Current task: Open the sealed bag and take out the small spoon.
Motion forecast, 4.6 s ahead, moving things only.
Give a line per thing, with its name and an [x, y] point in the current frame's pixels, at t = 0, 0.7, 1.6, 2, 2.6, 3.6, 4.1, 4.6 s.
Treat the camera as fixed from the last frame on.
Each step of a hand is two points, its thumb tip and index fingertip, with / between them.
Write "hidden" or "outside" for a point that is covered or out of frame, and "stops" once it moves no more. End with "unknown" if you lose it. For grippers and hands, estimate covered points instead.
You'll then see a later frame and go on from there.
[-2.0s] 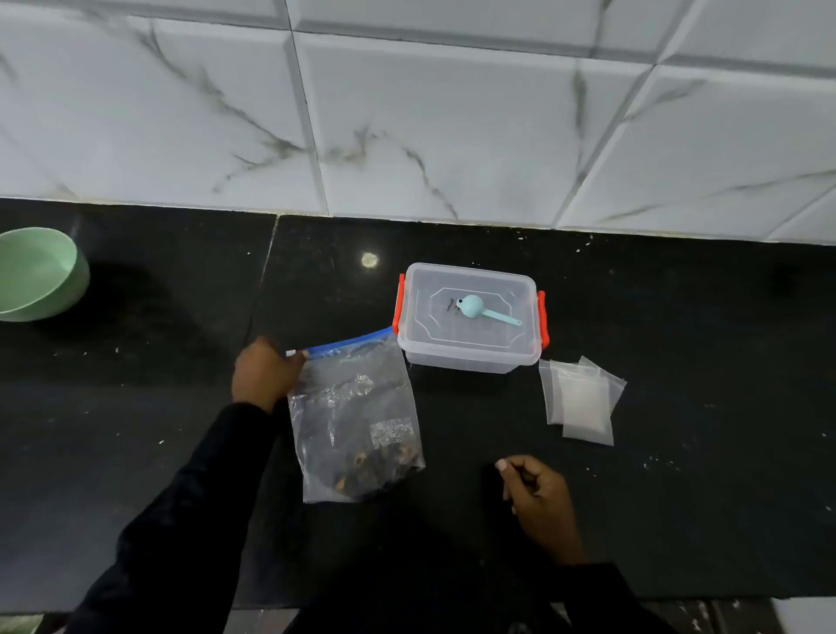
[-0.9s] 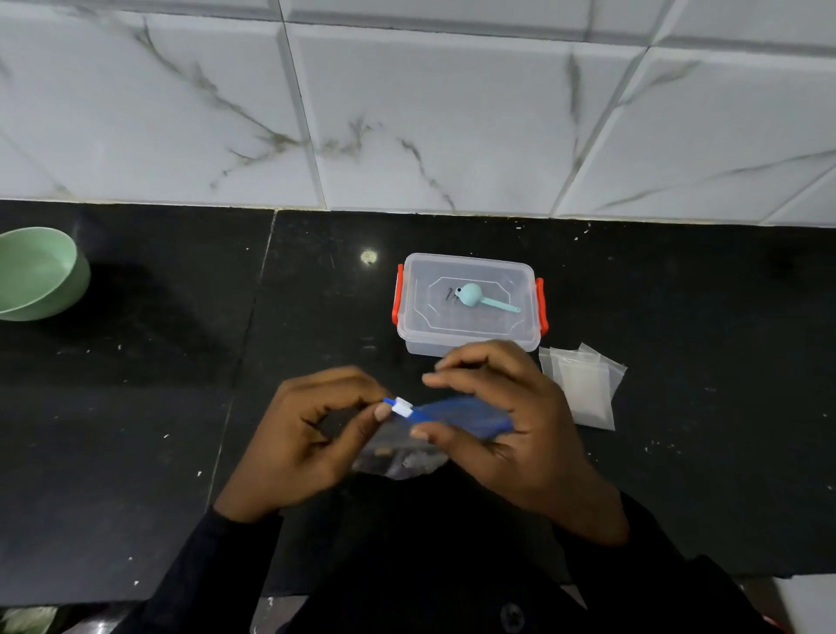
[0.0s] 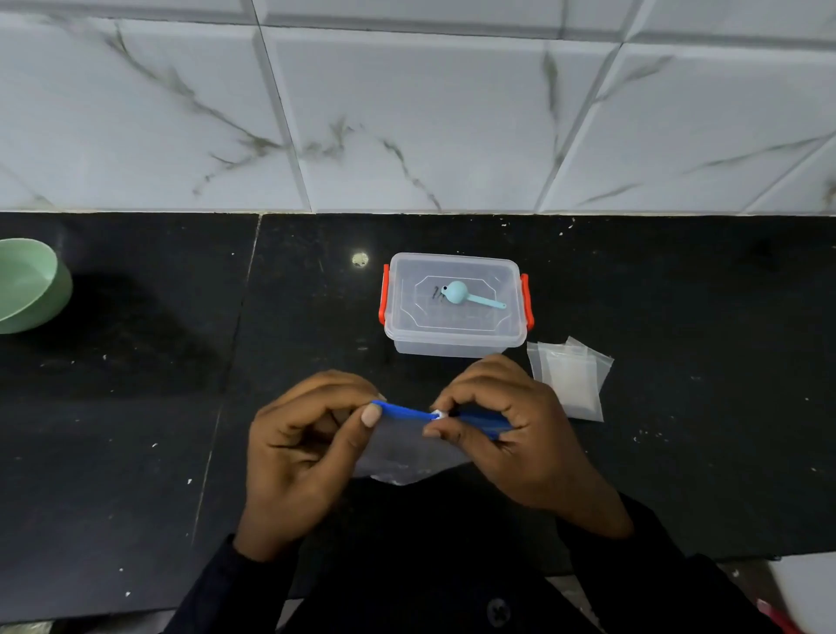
large clear bag with blue zipper: [408, 441] [393, 454] [449, 434] [427, 425] [448, 448] [421, 447] [408, 444] [415, 446]
left hand: [370, 400]/[380, 410] [302, 428]/[319, 426] [444, 433]/[428, 447] [370, 408]/[394, 397] [418, 458]/[422, 406] [381, 395]/[433, 408] [379, 433]/[386, 445] [398, 421]/[427, 418]
right hand: [428, 420]/[431, 404] [495, 417]/[493, 415] [443, 437]/[461, 411] [479, 415]/[462, 408] [443, 407]/[434, 414] [427, 395]/[396, 412] [436, 434]/[453, 425] [432, 420]/[413, 425]

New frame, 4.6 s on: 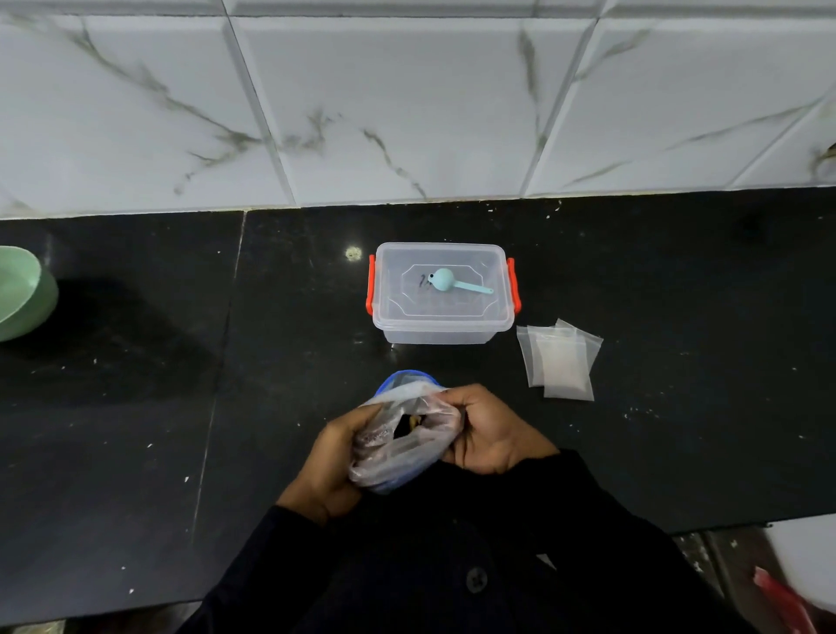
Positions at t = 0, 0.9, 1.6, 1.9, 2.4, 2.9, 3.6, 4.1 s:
large clear bag with blue zipper: [405, 431] [359, 411] [344, 400] stops
small clear zip bag: [566, 366] [566, 366] [571, 370] [571, 370] [553, 419] hidden hidden hidden
left hand: [389, 408]/[418, 405] [315, 387]/[320, 421] [322, 382]/[295, 362] [330, 389]/[315, 373] [450, 418]/[437, 390] [456, 469]/[487, 428] [444, 459]/[452, 433] [363, 478]/[392, 437]
right hand: [422, 406]/[405, 411] [414, 381]/[415, 379] [567, 355]/[564, 351] [569, 351]/[565, 353] [519, 402]/[514, 401] [461, 474]/[461, 471] [446, 479]/[435, 466] [460, 356]/[455, 336]

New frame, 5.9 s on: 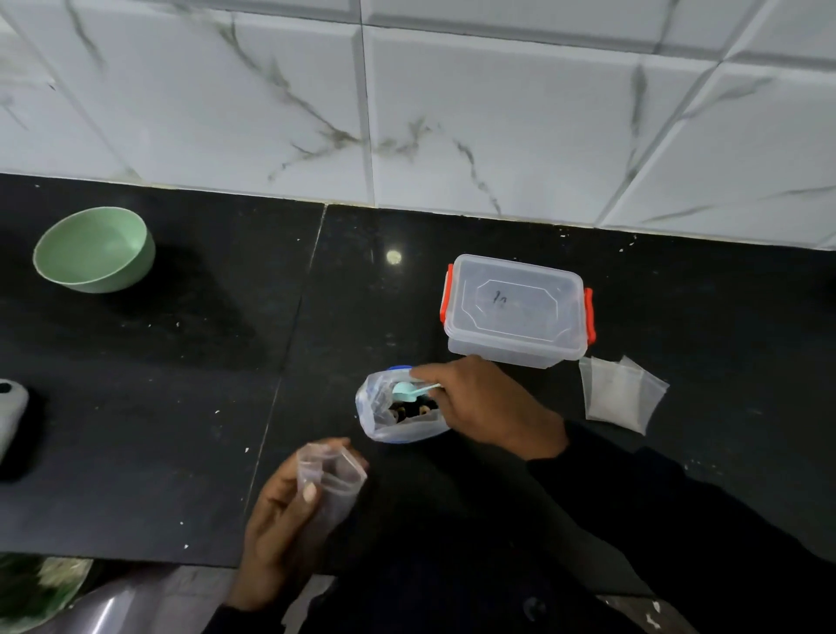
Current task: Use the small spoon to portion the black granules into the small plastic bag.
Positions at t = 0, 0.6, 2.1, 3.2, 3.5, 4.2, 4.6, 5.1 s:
large clear bag with blue zipper: [400, 405] [400, 405] [439, 394] [501, 413] stops
small light blue spoon: [413, 391] [408, 385] [454, 396] [472, 394] [487, 394] [490, 370] stops
small clear zip bag: [328, 493] [349, 452] hidden [399, 489] [429, 509] [448, 407] stops
left hand: [333, 495]/[349, 454] [339, 403]/[363, 414] [429, 433]/[405, 394] [434, 530]/[436, 426] [455, 535]/[460, 456] [491, 401]/[459, 328] [492, 394]/[454, 326] [477, 403]/[452, 329]
right hand: [427, 386]/[410, 372] [424, 398]/[418, 390] [460, 398]/[456, 410] [499, 388]/[487, 387] [513, 389]/[502, 387] [531, 365]/[512, 358] [527, 385]/[508, 359] [531, 378]/[518, 362]

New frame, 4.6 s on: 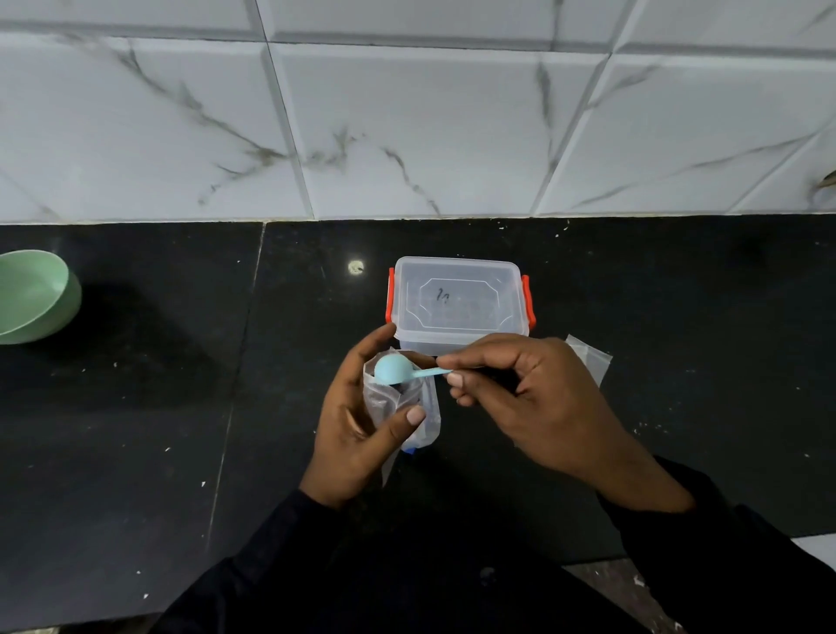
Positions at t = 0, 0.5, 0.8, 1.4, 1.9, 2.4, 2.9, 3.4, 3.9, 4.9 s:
small light blue spoon: [409, 371] [413, 370] [437, 358] [411, 384] [413, 398] [417, 423] [442, 405] [440, 363] [432, 364] [460, 390]
small clear zip bag: [388, 405] [385, 410] [327, 405] [377, 452] [370, 453] [369, 449] [352, 432] [406, 405] [410, 400] [330, 409]
left hand: [425, 389]/[388, 329] [413, 400]/[386, 332] [347, 399]/[327, 343] [403, 462]/[392, 414] [396, 459]/[386, 419] [398, 452]/[385, 414] [384, 434]/[365, 388] [436, 397]/[409, 345] [449, 383]/[417, 323] [356, 409]/[337, 358]
right hand: [456, 376]/[436, 354] [458, 368]/[444, 355] [473, 364]/[463, 354] [422, 392]/[415, 386] [428, 401]/[424, 405] [428, 416]/[420, 421] [467, 396]/[460, 401] [483, 364]/[469, 359] [476, 383]/[464, 363] [490, 396]/[484, 389]

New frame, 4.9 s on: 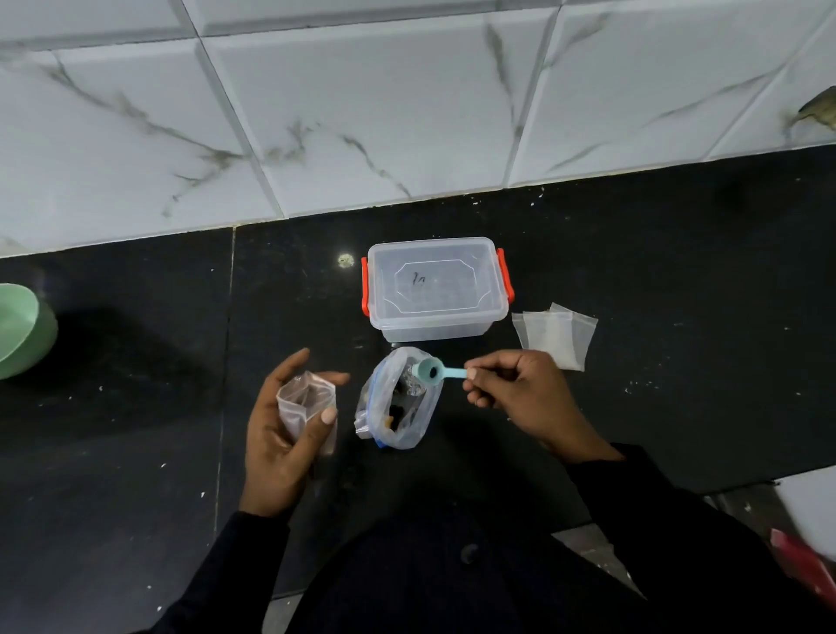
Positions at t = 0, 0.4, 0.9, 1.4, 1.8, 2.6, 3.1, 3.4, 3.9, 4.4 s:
small light blue spoon: [440, 373] [411, 391] [403, 411] [405, 415] [404, 410] [423, 353] [410, 355] [409, 355] [430, 357] [419, 398]
small clear zip bag: [308, 408] [340, 457] [354, 451] [356, 438] [342, 443] [390, 388] [382, 383] [381, 382] [368, 387] [321, 391]
left hand: [333, 404]/[311, 356] [369, 462]/[345, 413] [390, 447]/[361, 413] [383, 431]/[357, 398] [368, 432]/[342, 398] [422, 388]/[388, 324] [423, 367]/[378, 304] [425, 367]/[380, 304] [401, 387]/[362, 318] [351, 384]/[316, 326]
right hand: [471, 375]/[464, 369] [420, 394]/[418, 399] [417, 420]/[418, 430] [415, 412]/[411, 418] [428, 411]/[424, 411] [467, 362]/[454, 359] [454, 373]/[441, 352] [458, 370]/[444, 348] [474, 363]/[462, 355] [442, 400]/[439, 398]

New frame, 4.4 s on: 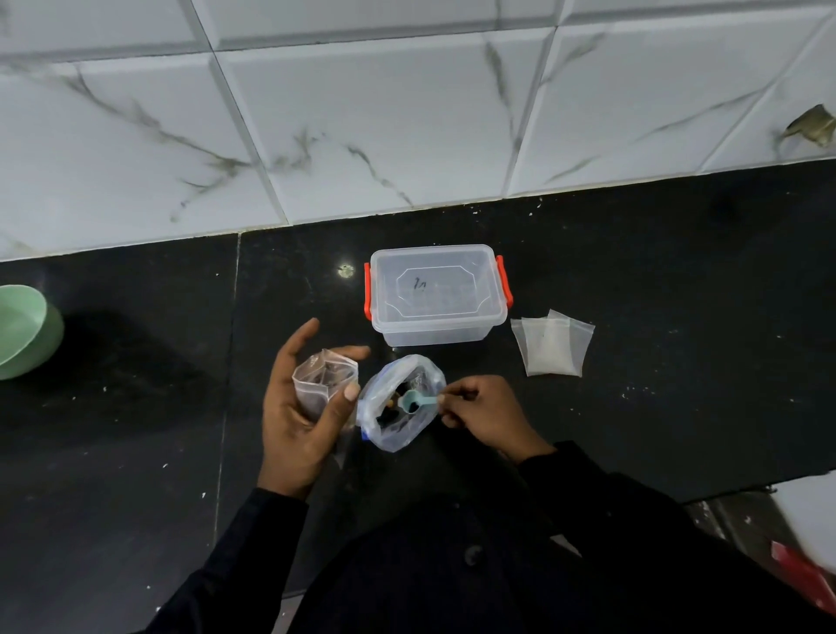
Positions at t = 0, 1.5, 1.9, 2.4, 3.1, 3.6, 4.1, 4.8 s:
small light blue spoon: [419, 400] [407, 395] [403, 397] hidden hidden hidden hidden hidden
small clear zip bag: [325, 388] [340, 367] [336, 366] [389, 352] [409, 375] [414, 369] [421, 375] [463, 409]
left hand: [355, 381]/[320, 326] [370, 360]/[339, 305] [363, 357]/[334, 306] [430, 353]/[364, 286] [389, 348]/[394, 348] [392, 332]/[394, 338] [390, 328]/[395, 335] [449, 388]/[431, 399]
right hand: [442, 402]/[439, 400] [408, 368]/[405, 388] [405, 359]/[404, 385] [387, 382]/[398, 323] [428, 353]/[410, 302] [419, 336]/[418, 337] [419, 338]/[421, 342] [487, 374]/[469, 374]

